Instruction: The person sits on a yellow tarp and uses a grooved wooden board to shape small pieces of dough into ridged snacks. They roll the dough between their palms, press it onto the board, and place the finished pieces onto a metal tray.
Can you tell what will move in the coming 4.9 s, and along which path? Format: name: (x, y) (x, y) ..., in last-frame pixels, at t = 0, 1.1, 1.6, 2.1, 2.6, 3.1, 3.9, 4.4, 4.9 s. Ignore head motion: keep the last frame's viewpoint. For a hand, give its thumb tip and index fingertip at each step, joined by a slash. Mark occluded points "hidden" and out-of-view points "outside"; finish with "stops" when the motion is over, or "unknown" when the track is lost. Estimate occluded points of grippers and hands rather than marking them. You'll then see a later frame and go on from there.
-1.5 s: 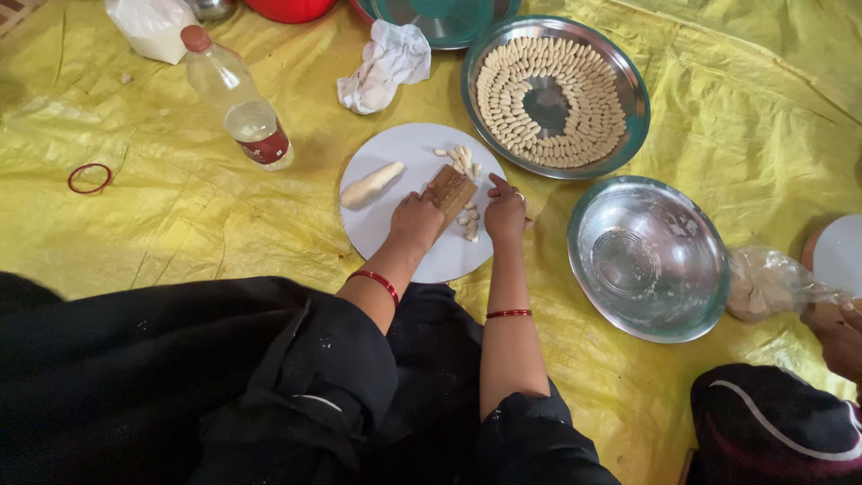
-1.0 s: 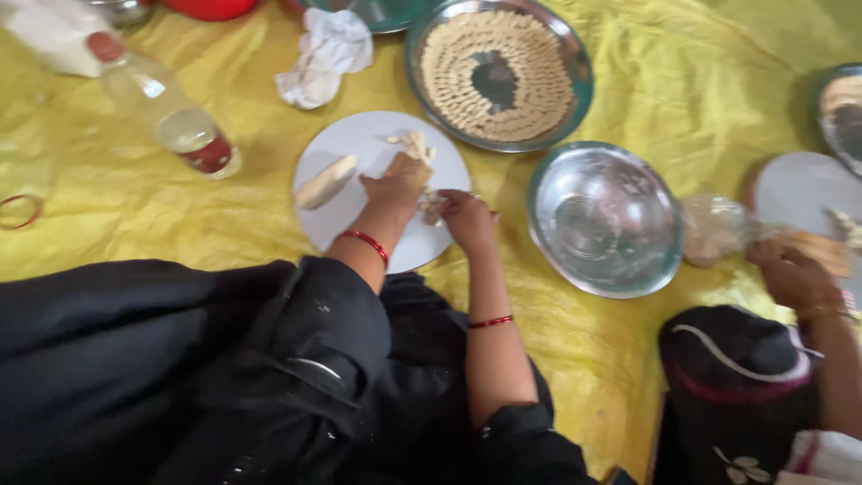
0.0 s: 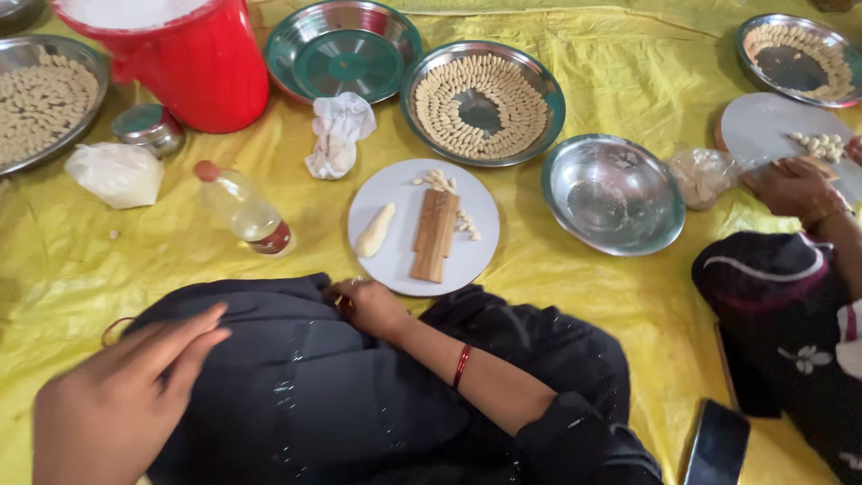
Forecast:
grooved wooden board: (434, 236) (434, 236) (434, 236) (415, 237) (406, 218) (386, 212) (240, 165) stops
left hand: (223, 332)/(213, 302) outside outside (202, 288)/(199, 278) (385, 203)/(395, 209) (390, 207)/(399, 212) (361, 198)/(391, 185) (322, 193)/(365, 175) (330, 192)/(383, 190)
right hand: (342, 305)/(329, 291) (385, 385)/(391, 377) (383, 401)/(392, 393) (399, 274)/(419, 244) (394, 273)/(417, 256) (389, 266)/(410, 257) (316, 214)/(337, 166) (318, 235)/(311, 185) (316, 225)/(329, 187)

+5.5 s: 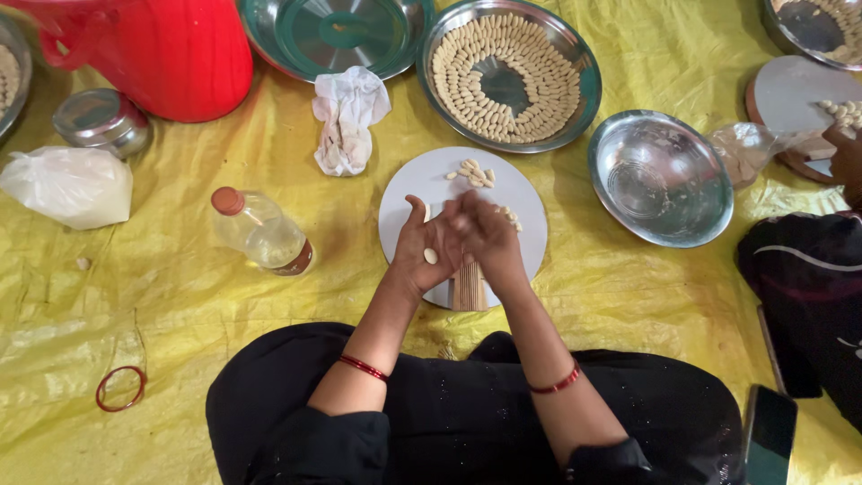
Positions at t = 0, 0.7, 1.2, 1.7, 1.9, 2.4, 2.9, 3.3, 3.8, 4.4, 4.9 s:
grooved wooden board: (467, 273) (466, 253) (466, 258) (462, 264) (456, 263) (451, 272) (447, 299) stops
small dough piece: (431, 256) (475, 228) (471, 228) (471, 218) (470, 214) hidden hidden hidden hidden hidden hidden
small dough piece: hidden hidden hidden hidden hidden (516, 230) (500, 240) hidden hidden hidden (448, 260)
left hand: (403, 188)/(474, 191) (458, 260)/(456, 229) (456, 276)/(456, 242) (459, 271)/(456, 235) (459, 278)/(454, 251) (460, 291)/(459, 268) (452, 209)/(451, 198) (419, 211)/(461, 183) (446, 208)/(485, 195) (419, 190)/(473, 185) (403, 191)/(472, 179)
right hand: (462, 210)/(456, 187) (473, 234)/(478, 224) (467, 225)/(476, 213) (480, 208)/(494, 192) (474, 217)/(490, 201) (509, 238)/(521, 220) (494, 249)/(497, 235) (418, 256)/(415, 205) (401, 240)/(414, 174) (400, 266)/(401, 196) (463, 209)/(462, 183)

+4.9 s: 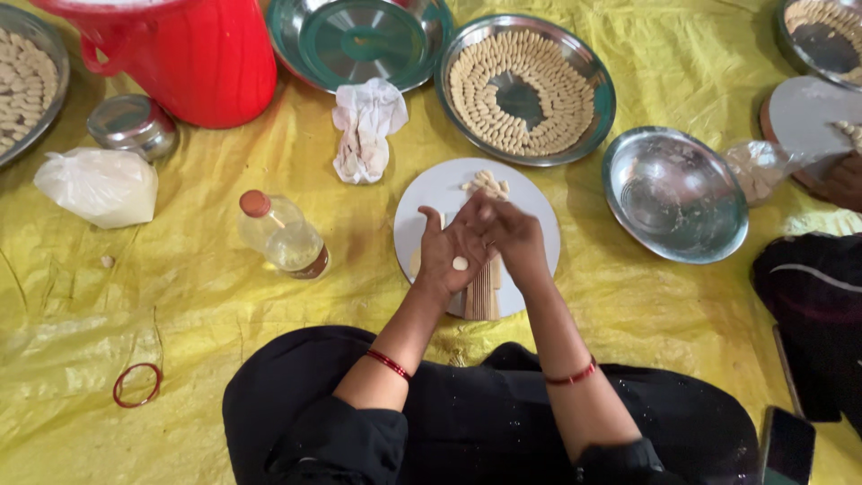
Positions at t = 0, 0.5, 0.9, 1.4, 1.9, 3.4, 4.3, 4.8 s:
grooved wooden board: (480, 279) (478, 263) (480, 260) (479, 261) (480, 266) (472, 305) stops
small dough piece: (459, 263) (499, 237) (481, 242) (481, 236) (478, 228) hidden hidden hidden
left hand: (416, 194)/(485, 184) (474, 246)/(475, 243) (466, 264)/(459, 242) (464, 268)/(458, 239) (463, 277)/(458, 249) (446, 212)/(489, 208) (441, 211)/(491, 194) (443, 203)/(488, 226)
right hand: (476, 212)/(474, 188) (490, 240)/(496, 229) (478, 246)/(478, 236) (476, 239)/(486, 218) (476, 219)/(492, 198) (447, 261)/(457, 217) (397, 266)/(402, 194) (409, 262)/(407, 199)

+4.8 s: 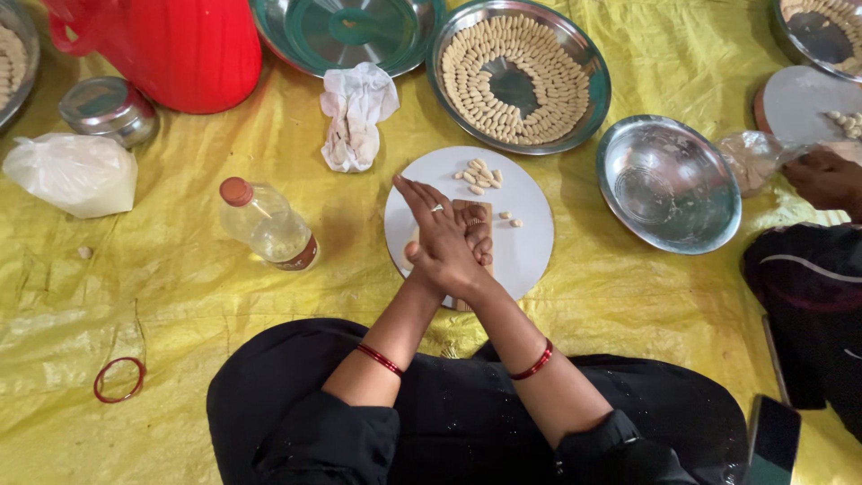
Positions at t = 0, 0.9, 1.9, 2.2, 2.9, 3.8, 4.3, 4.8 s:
grooved wooden board: (473, 249) (472, 255) (476, 246) (476, 253) (467, 253) (469, 268) (471, 288) (471, 288)
small dough piece: hidden (495, 226) (473, 215) (477, 211) hidden hidden hidden hidden
left hand: (437, 194)/(483, 216) (472, 255)/(458, 237) (465, 264)/(456, 237) (465, 265)/(456, 232) (462, 272)/(463, 271) (424, 186)/(473, 169) (408, 183)/(467, 157) (417, 196)/(474, 178)
right hand: (402, 252)/(400, 189) (494, 230)/(501, 224) (474, 213)/(483, 186) (475, 196)/(491, 178) (505, 217)/(510, 204) (416, 270)/(414, 204) (420, 223)/(431, 154) (394, 258)/(396, 185)

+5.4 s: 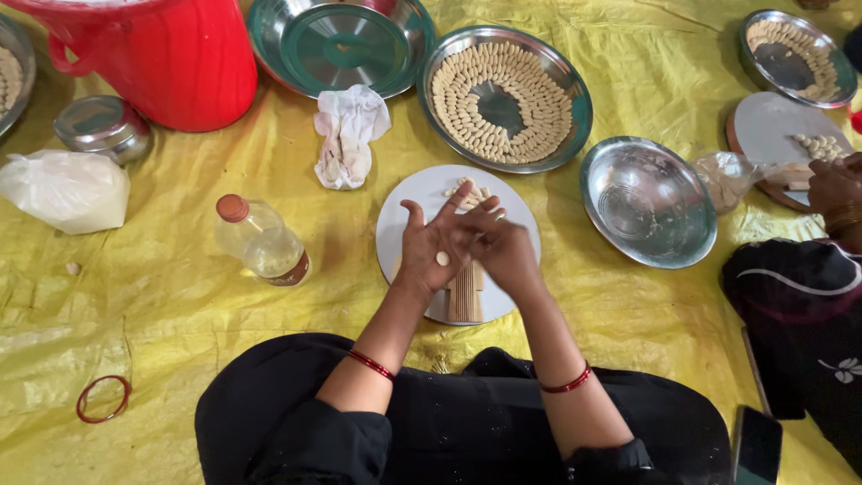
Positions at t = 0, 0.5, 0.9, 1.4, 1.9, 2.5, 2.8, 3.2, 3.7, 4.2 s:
grooved wooden board: (465, 286) (461, 267) (468, 273) (465, 271) (459, 276) (454, 281) (474, 296) stops
small dough piece: (442, 257) (489, 236) (468, 247) (465, 236) (479, 219) hidden hidden hidden hidden hidden
left hand: (401, 197)/(475, 185) (459, 271)/(436, 228) (458, 282)/(439, 240) (457, 283)/(447, 266) (449, 283)/(438, 241) (452, 256)/(446, 255) (443, 218)/(459, 215) (412, 203)/(458, 176) (434, 201)/(481, 188) (458, 211)/(495, 203)
right hand: (460, 242)/(458, 220) (487, 240)/(495, 234) (463, 251)/(467, 244) (463, 231)/(471, 222) (474, 221)/(484, 211) (492, 250)/(494, 232) (458, 265)/(468, 247) (399, 277)/(402, 202) (408, 250)/(411, 175) (393, 243)/(411, 174)

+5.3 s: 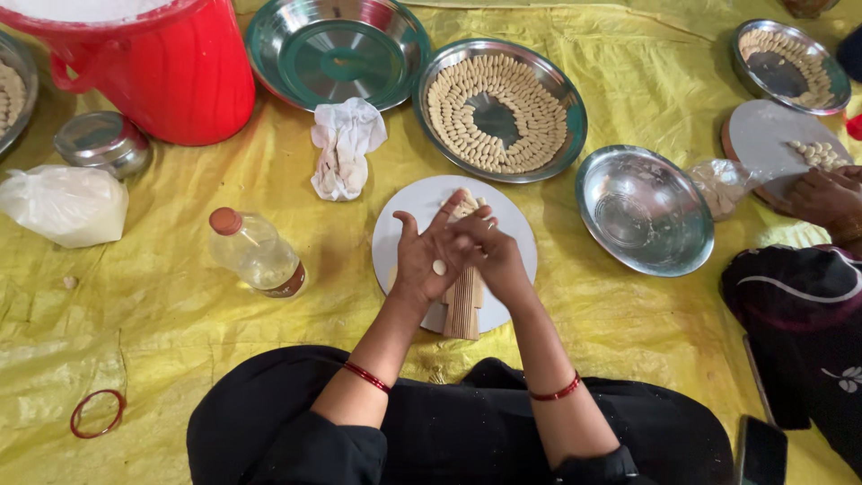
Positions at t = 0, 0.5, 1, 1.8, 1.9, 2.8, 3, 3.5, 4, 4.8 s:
grooved wooden board: (463, 294) (461, 282) (460, 280) (459, 281) (457, 282) (457, 271) (457, 265) (458, 252) (457, 239) (467, 228)
small dough piece: (439, 267) (481, 252) (466, 254) (468, 240) (465, 240) hidden hidden hidden hidden hidden
small dough piece: hidden hidden hidden hidden hidden (483, 223) (480, 222) (487, 217) (482, 217) (509, 134)
left hand: (390, 207)/(463, 192) (450, 265)/(439, 253) (450, 281)/(445, 256) (450, 292)/(446, 252) (448, 294)/(444, 249) (451, 290)/(447, 252) (451, 294)/(445, 250) (449, 288)/(443, 249) (475, 271)/(468, 269) (498, 269)/(487, 274)
right hand: (454, 240)/(448, 222) (478, 254)/(486, 248) (460, 259)/(472, 241) (467, 227)/(482, 211) (466, 241)/(479, 220) (497, 214)/(499, 207) (481, 224)/(490, 218) (496, 205)/(504, 200) (481, 225)/(481, 207) (510, 133)/(508, 129)

